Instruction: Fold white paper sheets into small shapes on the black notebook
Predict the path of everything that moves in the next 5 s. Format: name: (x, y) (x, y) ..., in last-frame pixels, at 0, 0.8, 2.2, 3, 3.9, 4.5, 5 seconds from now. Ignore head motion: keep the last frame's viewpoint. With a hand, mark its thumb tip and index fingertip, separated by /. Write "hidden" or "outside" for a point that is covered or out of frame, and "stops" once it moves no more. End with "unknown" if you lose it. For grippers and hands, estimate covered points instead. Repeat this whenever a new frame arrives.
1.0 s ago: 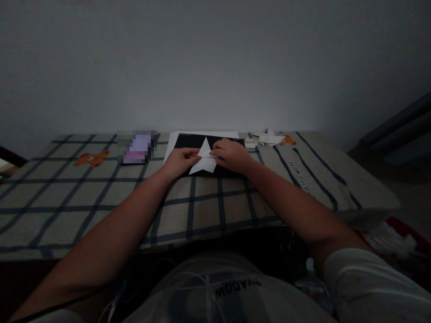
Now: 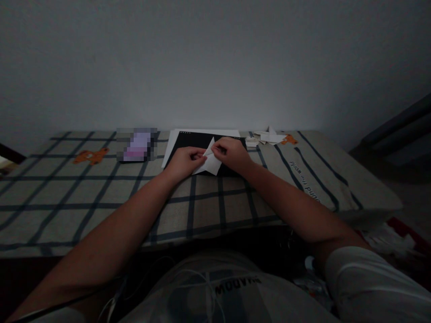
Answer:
white folded paper: (211, 160) (212, 160) (223, 167) (222, 163) (221, 164) (220, 164) (218, 157)
left hand: (207, 159)/(209, 154) (210, 157)/(209, 154) (215, 172)/(218, 172) (216, 169)/(218, 163) (218, 171)/(218, 164) (219, 174)/(219, 164) (220, 172)/(217, 159)
right hand: (214, 150)/(214, 154) (214, 149)/(216, 152) (223, 157)/(219, 156) (226, 153)/(220, 153) (223, 153)/(216, 151) (221, 155)/(214, 153) (225, 152)/(216, 146)

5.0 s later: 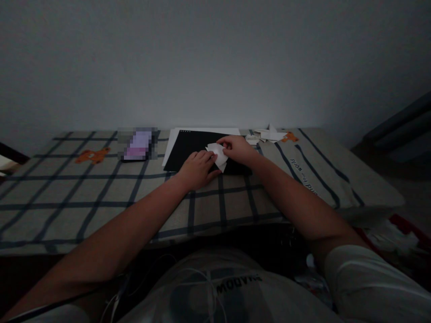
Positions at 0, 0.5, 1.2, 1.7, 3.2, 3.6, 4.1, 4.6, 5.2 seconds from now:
right hand: (225, 151)/(216, 145) (225, 146)/(221, 142) (223, 144)/(222, 148) (225, 145)/(225, 148) (223, 150)/(217, 146) (225, 147)/(218, 140) (223, 148)/(220, 149) (223, 154)/(223, 158) (226, 159)/(224, 161)

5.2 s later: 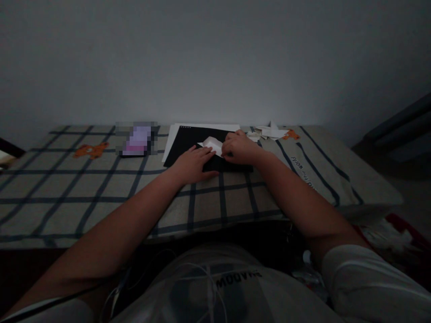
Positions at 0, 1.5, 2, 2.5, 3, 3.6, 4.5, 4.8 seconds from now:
white folded paper: (213, 145) (212, 145) (212, 145) (215, 147) (215, 150) (213, 152) (213, 157) (213, 158)
left hand: (217, 173)/(214, 152) (220, 173)/(217, 152) (219, 173)/(216, 153) (217, 172)/(215, 154) (217, 174)/(216, 154) (213, 160)/(211, 156) (209, 156)/(211, 154) (214, 160)/(213, 154)
right hand: (226, 156)/(224, 158) (218, 157)/(222, 156) (215, 156)/(217, 155) (225, 143)/(218, 138) (219, 149)/(211, 142) (216, 154)/(209, 146) (217, 153)/(215, 152) (215, 155)/(216, 155)

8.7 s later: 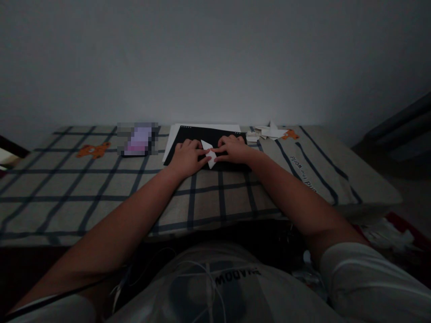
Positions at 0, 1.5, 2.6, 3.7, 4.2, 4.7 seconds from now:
left hand: (210, 158)/(209, 152) (210, 155)/(209, 158) (209, 160)/(210, 156) (207, 162)/(214, 156) (209, 160)/(212, 153) (206, 159)/(210, 142)
right hand: (215, 159)/(211, 153) (213, 158)/(214, 161) (215, 155)/(212, 158) (216, 160)/(209, 153) (215, 155)/(214, 155) (220, 152)/(215, 152)

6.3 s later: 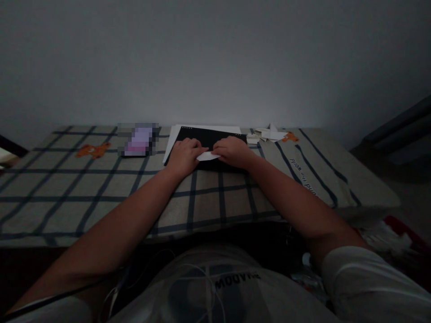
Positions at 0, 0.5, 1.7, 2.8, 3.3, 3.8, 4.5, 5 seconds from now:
left hand: (198, 155)/(208, 149) (206, 155)/(209, 152) (210, 160)/(213, 158) (205, 158)/(208, 154) (201, 158)/(209, 157) (212, 165)/(211, 161) (209, 163)/(210, 164) (209, 168)/(210, 160)
right hand: (218, 156)/(213, 156) (215, 160)/(213, 159) (216, 155)/(216, 154) (216, 155)/(213, 157) (219, 158)/(211, 156) (216, 160)/(212, 158) (217, 157)/(219, 160) (218, 153)/(222, 158)

